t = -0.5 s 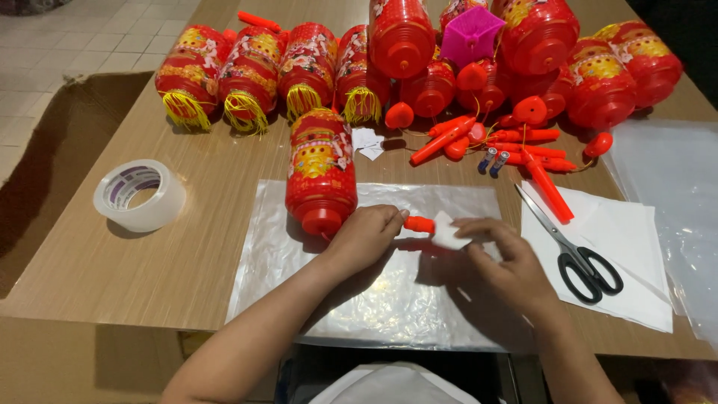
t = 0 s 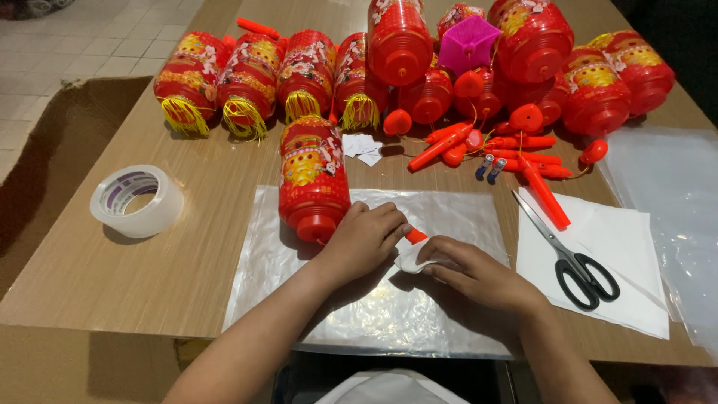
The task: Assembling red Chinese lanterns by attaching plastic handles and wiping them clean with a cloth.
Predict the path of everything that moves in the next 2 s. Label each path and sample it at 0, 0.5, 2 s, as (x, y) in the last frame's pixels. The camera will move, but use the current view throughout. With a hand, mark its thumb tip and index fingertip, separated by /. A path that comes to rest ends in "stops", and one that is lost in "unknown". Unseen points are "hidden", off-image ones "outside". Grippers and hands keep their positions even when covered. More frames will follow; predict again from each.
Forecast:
red plastic lantern handle: (424, 242) (437, 251) (424, 231)
white wiping cloth: (413, 259) (469, 196) (423, 270)
left hand: (410, 228)/(406, 229) (410, 246)/(411, 232) (405, 233)/(406, 217)
right hand: (428, 268)/(421, 265) (467, 227)/(466, 213) (430, 260)/(419, 248)

